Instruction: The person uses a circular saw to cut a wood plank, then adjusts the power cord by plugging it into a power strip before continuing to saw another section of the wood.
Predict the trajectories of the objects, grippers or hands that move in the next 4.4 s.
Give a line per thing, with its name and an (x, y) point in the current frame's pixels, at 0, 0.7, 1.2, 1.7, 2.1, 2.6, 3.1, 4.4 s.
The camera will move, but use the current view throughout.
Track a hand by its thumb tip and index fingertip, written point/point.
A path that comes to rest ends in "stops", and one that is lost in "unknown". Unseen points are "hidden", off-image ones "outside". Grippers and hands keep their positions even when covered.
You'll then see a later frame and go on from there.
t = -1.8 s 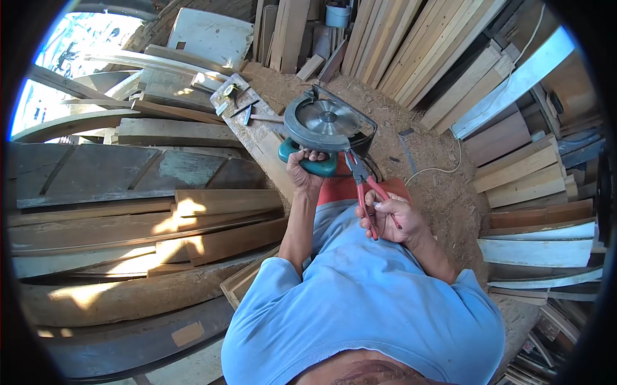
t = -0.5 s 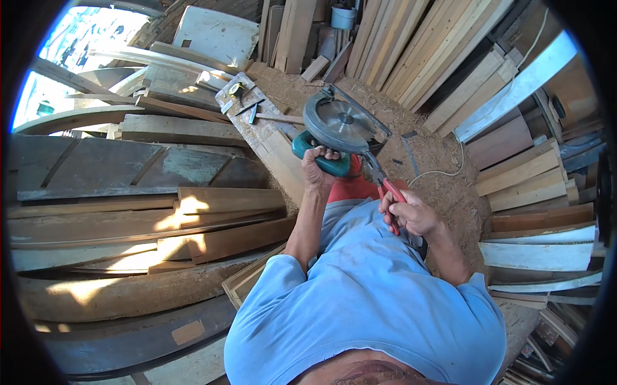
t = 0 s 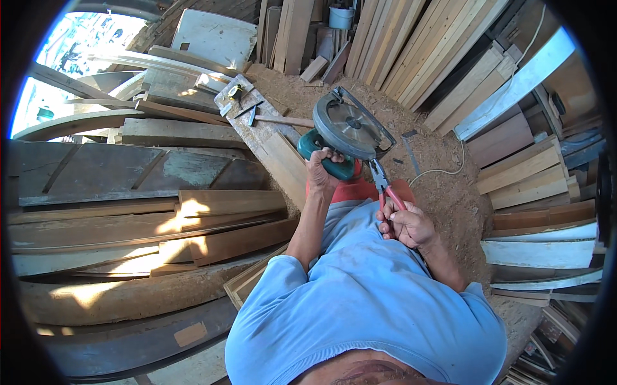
teal circular saw: (344, 133) (341, 129) (343, 132) (367, 137) (378, 128) (357, 111) (381, 136) (375, 173)
red-handled pliers: (384, 190) (426, 181) (417, 193) (431, 126) (373, 102) (366, 96) (402, 118) (409, 296)
short wooden guide board: hidden hidden hidden hidden hidden hidden (427, 343) (408, 352)
left hand: (325, 152)/(326, 153) (315, 143)/(317, 146) (317, 145)/(318, 148) (355, 131)/(346, 132) (369, 114)/(364, 118) (363, 91)/(352, 91) (380, 119)/(379, 113) (416, 308)/(421, 321)
right hand: (392, 217)/(390, 214) (411, 199)/(410, 201) (413, 203)/(414, 207) (426, 146)/(427, 149) (392, 124)/(386, 118) (367, 87)/(360, 103) (364, 114)/(373, 131) (362, 169)/(369, 166)

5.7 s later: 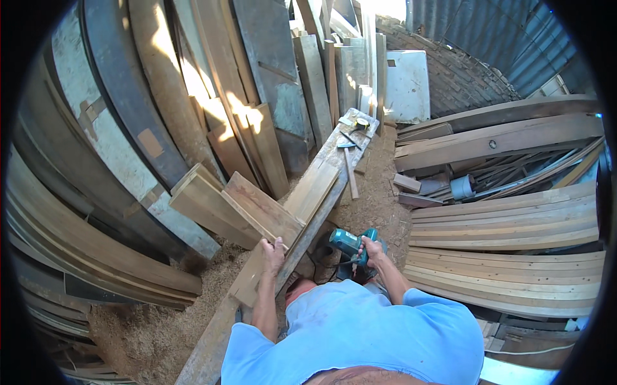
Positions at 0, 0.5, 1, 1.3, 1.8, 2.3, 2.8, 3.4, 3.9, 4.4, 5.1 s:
teal circular saw: (355, 249) (384, 234) (397, 227) (395, 230) (393, 226) (401, 232) (397, 224) (405, 207) (396, 168) (354, 167) (326, 169)
short wooden guide board: (262, 211) (295, 198) (289, 189) (289, 188) (291, 186) (291, 186) (288, 187) (299, 171) (288, 158) stops
wooden-handled hammer: (349, 168) (349, 168) (349, 168) (349, 168) (347, 167) (354, 155) stops
left hand: (278, 238)/(271, 241) (316, 235)/(291, 231) (306, 242)/(303, 215) (309, 232)/(293, 209) (355, 203)/(339, 180) (344, 201)/(325, 186) (305, 242)/(305, 222) (314, 228)/(316, 205) (315, 227)/(316, 205) (319, 226)/(318, 206) (326, 223)/(321, 205)
right hand: (362, 235)/(362, 241) (384, 224)/(385, 230) (395, 218)/(398, 222) (394, 222)/(398, 226) (393, 221)/(394, 224) (399, 227)/(401, 230) (396, 219)/(398, 223) (407, 209)/(406, 207) (404, 182)/(402, 176) (363, 178)/(355, 171) (335, 182)/(328, 176)

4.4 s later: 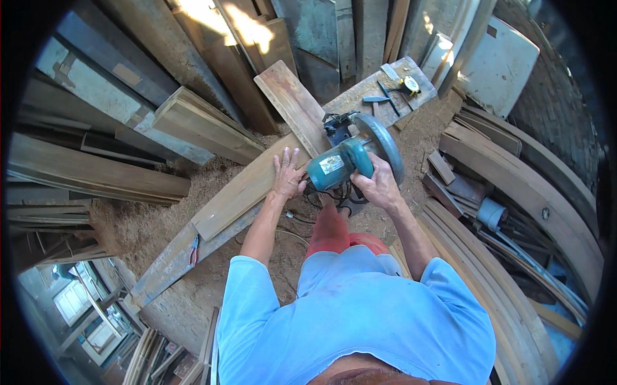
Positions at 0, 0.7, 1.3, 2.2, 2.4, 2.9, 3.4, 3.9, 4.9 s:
teal circular saw: (354, 154) (327, 140) (317, 142) (300, 161) (295, 166) (272, 191) (277, 192) (305, 159) (320, 133)
left hand: (303, 184)/(311, 161) (312, 184)/(315, 162) (297, 162)/(284, 154) (308, 154)/(304, 151) (305, 160)/(301, 159) (284, 183)/(276, 178) (288, 181)/(280, 177) (313, 157)/(309, 157) (211, 249)/(196, 244)
right hand: (356, 177)/(353, 159) (321, 161)/(321, 146) (319, 163)/(321, 140) (379, 144)/(381, 134) (385, 143)/(386, 136) (385, 205)/(385, 201) (383, 203)/(383, 201) (400, 188)/(401, 191) (345, 141)/(347, 126)

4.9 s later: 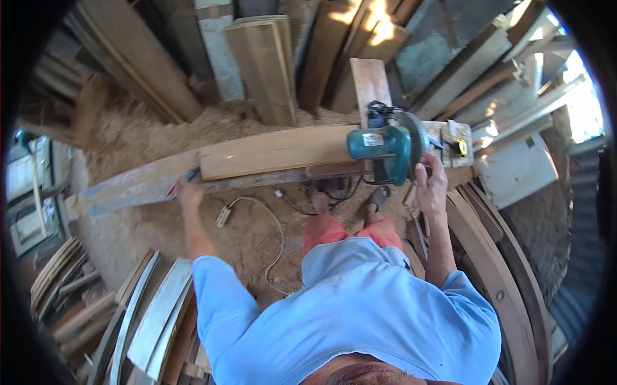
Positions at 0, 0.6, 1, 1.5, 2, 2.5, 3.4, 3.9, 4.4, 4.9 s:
teal circular saw: (390, 142) (390, 146) (389, 144) (386, 144) (386, 144) (386, 144) (379, 144) (372, 145) (364, 134) (362, 132)
red-handled pliers: (183, 182) (195, 191) (278, 220) (374, 225) (434, 217) (424, 217) (412, 223) (433, 220) (411, 224) (395, 214)
left hand: (197, 186)/(183, 173) (201, 198)/(194, 198) (279, 224)/(279, 224) (359, 229)/(363, 221) (425, 218)/(426, 215) (402, 200)/(393, 185) (358, 148)/(355, 150) (342, 151)/(341, 157) (331, 146)/(331, 152) (329, 144)/(328, 149)
right hand: (421, 165)/(425, 154) (418, 157)/(423, 147) (433, 164)/(436, 154) (453, 189)/(453, 180) (422, 223)/(416, 210) (411, 206)/(409, 209) (404, 223)/(403, 217) (422, 222)/(418, 219) (402, 247)/(393, 228) (385, 239)/(379, 222)

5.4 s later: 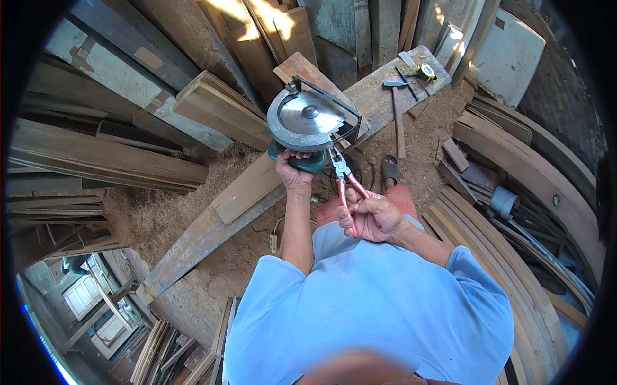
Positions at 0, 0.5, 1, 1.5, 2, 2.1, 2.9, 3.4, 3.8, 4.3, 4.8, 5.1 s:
teal circular saw: (308, 121) (305, 132) (302, 138) (301, 138) (301, 137) (300, 139) (302, 137) (301, 137) (301, 137) (303, 130) stops
red-handled pliers: (345, 185) (362, 183) (369, 174) (364, 178) (359, 181) (364, 174) (363, 178) (363, 180) (359, 187) (347, 187) stops
left hand: (286, 151)/(288, 155) (282, 162)/(286, 156) (278, 170)/(282, 151) (277, 170)/(283, 151) (277, 169)/(281, 151) (276, 168)/(281, 151) (277, 168)/(282, 149) (276, 169)/(282, 150) (277, 170)/(283, 149) (279, 162)/(282, 150) stops
right hand: (356, 209)/(354, 199) (374, 212)/(368, 204) (380, 200)/(372, 196) (378, 205)/(369, 200) (373, 206)/(367, 203) (374, 202)/(368, 198) (373, 205)/(368, 202) (373, 207)/(370, 203) (379, 214)/(375, 211) (365, 218)/(361, 213) (370, 214)/(364, 209) (370, 213)/(364, 207)

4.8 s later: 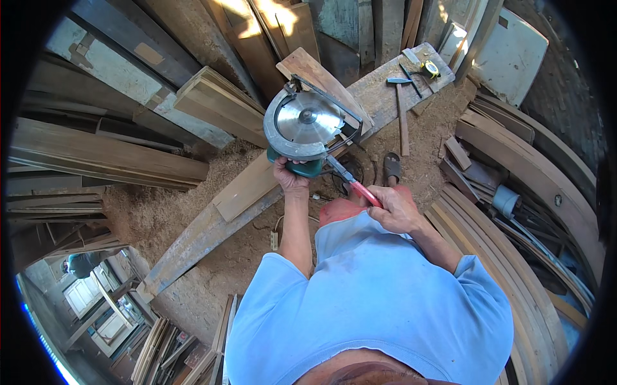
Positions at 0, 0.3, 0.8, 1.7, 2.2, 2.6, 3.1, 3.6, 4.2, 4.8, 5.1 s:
teal circular saw: (307, 125) (308, 124) (313, 121) (317, 120) (315, 119) (313, 122) (312, 123) (324, 108) (367, 113) (429, 152) (447, 161)
red-handled pliers: (353, 182) (354, 181) (351, 189) (353, 186) (359, 183) (424, 99) (412, 77) (418, 79) stops
left hand: (282, 157)/(285, 154) (285, 156)/(288, 155) (287, 152)/(290, 153) (290, 148)/(292, 152) (290, 149)/(291, 151) (287, 150)/(290, 151) (290, 152)/(293, 154) (303, 143)/(310, 140) (344, 120)/(358, 109) (445, 156)/(426, 135) (432, 124)/(419, 125)
right hand: (375, 212)/(368, 207) (375, 211)/(368, 206) (363, 216)/(361, 209) (362, 213)/(363, 210) (373, 214)/(362, 207) (422, 118)/(425, 116) (416, 95)/(419, 86) (316, 173)/(309, 146) (359, 130)/(370, 106) (437, 152)/(429, 148) (454, 154)/(447, 156)

